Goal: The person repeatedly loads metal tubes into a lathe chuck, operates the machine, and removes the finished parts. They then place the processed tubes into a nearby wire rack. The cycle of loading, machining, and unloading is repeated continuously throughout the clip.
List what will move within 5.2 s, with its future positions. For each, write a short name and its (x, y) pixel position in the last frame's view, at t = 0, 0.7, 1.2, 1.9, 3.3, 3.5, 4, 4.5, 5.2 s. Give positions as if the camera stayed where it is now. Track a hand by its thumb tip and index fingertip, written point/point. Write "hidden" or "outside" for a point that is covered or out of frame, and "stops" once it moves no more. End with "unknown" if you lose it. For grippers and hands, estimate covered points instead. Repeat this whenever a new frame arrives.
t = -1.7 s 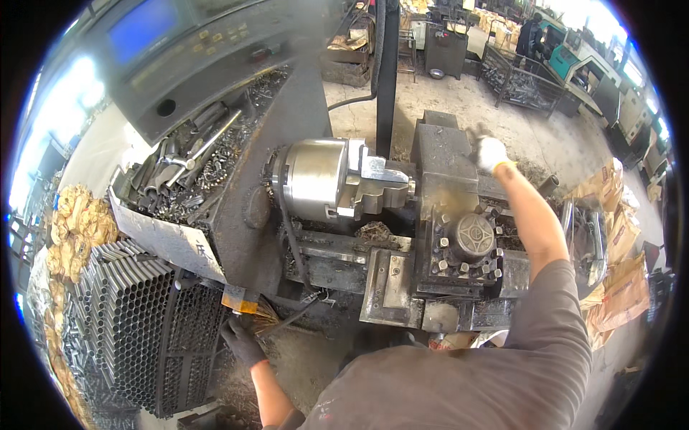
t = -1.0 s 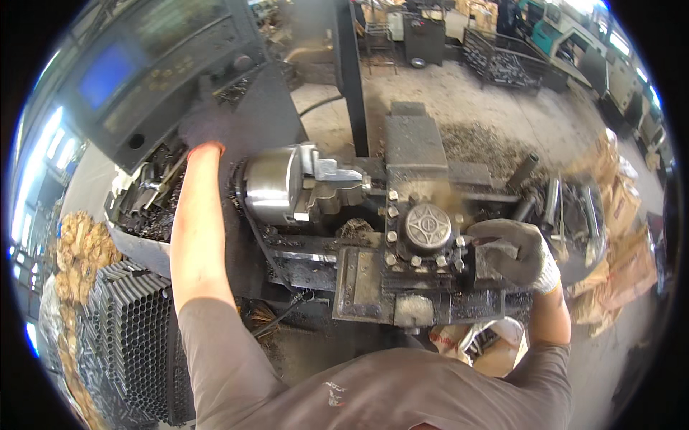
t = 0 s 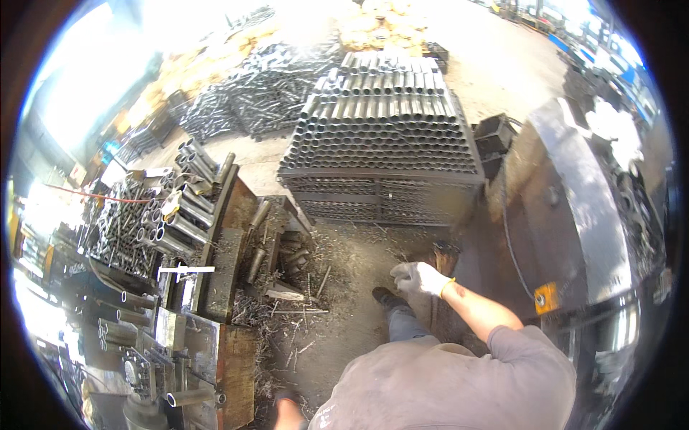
short steel tube: hidden hidden hidden (139, 388) (139, 388) (139, 388) hidden hidden (150, 348)
short steel tube: hidden hidden (304, 141) outside (178, 397) stops
short steel tube: hidden hidden (299, 127) (211, 362) (173, 386) stops
left hand: (299, 357)/(298, 359) (335, 330)/(335, 335) (323, 316)/(312, 325) (228, 414)/(220, 417) outside outside (197, 423)/(195, 422) (156, 392)/(140, 388) (168, 414)/(157, 413)
right hand: (401, 282)/(393, 271) (303, 123)/(306, 125) (318, 125)/(314, 126) (232, 357)/(224, 353) (134, 372)/(131, 369) (129, 379)/(128, 377) (147, 379)/(149, 375) (160, 373)/(160, 368) (155, 326)/(149, 324)

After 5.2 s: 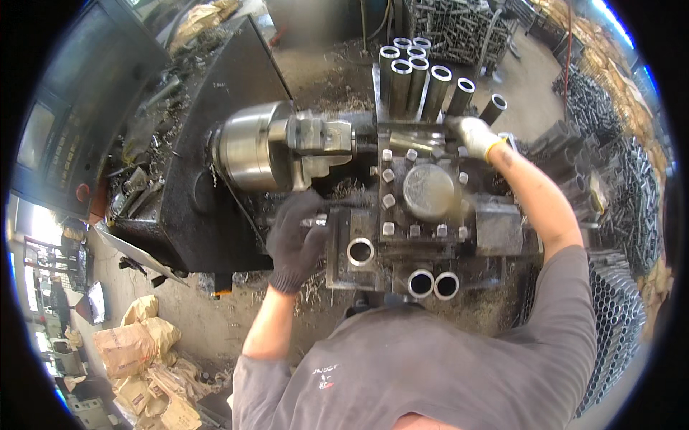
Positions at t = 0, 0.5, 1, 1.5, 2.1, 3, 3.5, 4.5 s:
short steel tube: (361, 254) (345, 223) (391, 140) (388, 145) (355, 143) (355, 143) (355, 143) hidden
short steel tube: (418, 140) hidden hidden hidden (434, 148) (510, 292) (375, 350) outside
left hand: (343, 224)/(325, 194) (367, 209)/(363, 196) (275, 269)/(278, 268) (206, 303)/(222, 306) (213, 298)/(224, 299) (127, 181)/(103, 169) (379, 354)/(354, 327) (434, 414)/(438, 410)
right hand: (449, 142)/(444, 127) (361, 149)/(355, 153) (424, 154)/(425, 143) (416, 153)/(415, 147) (400, 149)/(394, 137) (498, 284)/(491, 253) (367, 374)/(356, 368) outside

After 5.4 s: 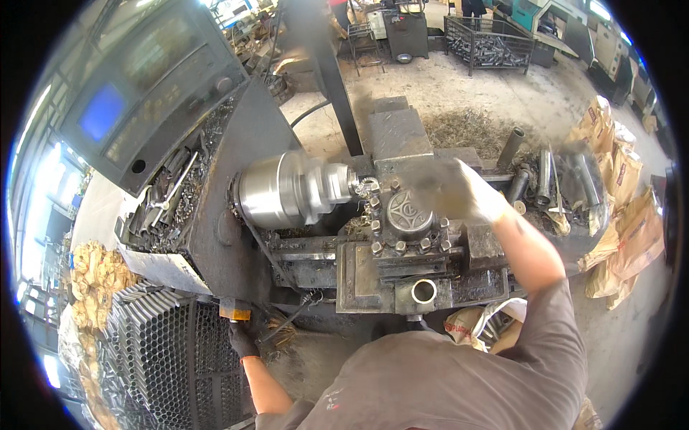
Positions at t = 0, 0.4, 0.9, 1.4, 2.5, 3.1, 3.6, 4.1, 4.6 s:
short steel tube: (421, 295) (421, 295) (421, 295) (421, 295) (413, 292) (382, 177) (322, 188) stops
left hand: (241, 322)/(236, 319) (307, 341)/(304, 340) (318, 367)/(314, 366) (336, 254)/(328, 232) (350, 208)/(342, 183) (251, 324)/(255, 322) (232, 322)/(241, 323) (223, 278)/(206, 269) (229, 128)/(201, 109)
right hand: (415, 200)/(408, 182) (353, 185)/(356, 187) (398, 161)/(384, 156) (362, 181)/(362, 188) (411, 302)/(412, 275) (416, 181)/(416, 176) (350, 189)/(338, 153) (482, 195)/(480, 170) (486, 239)/(477, 224)

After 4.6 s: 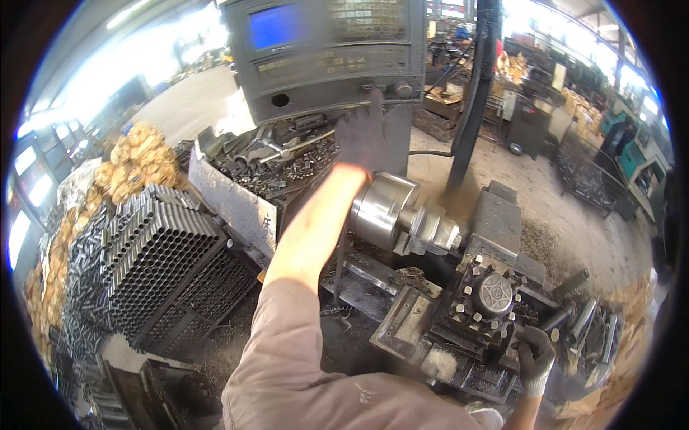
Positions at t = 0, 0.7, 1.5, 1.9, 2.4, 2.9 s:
left hand: (386, 129)/(371, 95) outside outside outside outside unknown
right hand: (525, 345)/(525, 330) (333, 378)/(322, 368) (292, 365)/(295, 364) (245, 368)/(250, 370) (234, 401)/(237, 400) outside

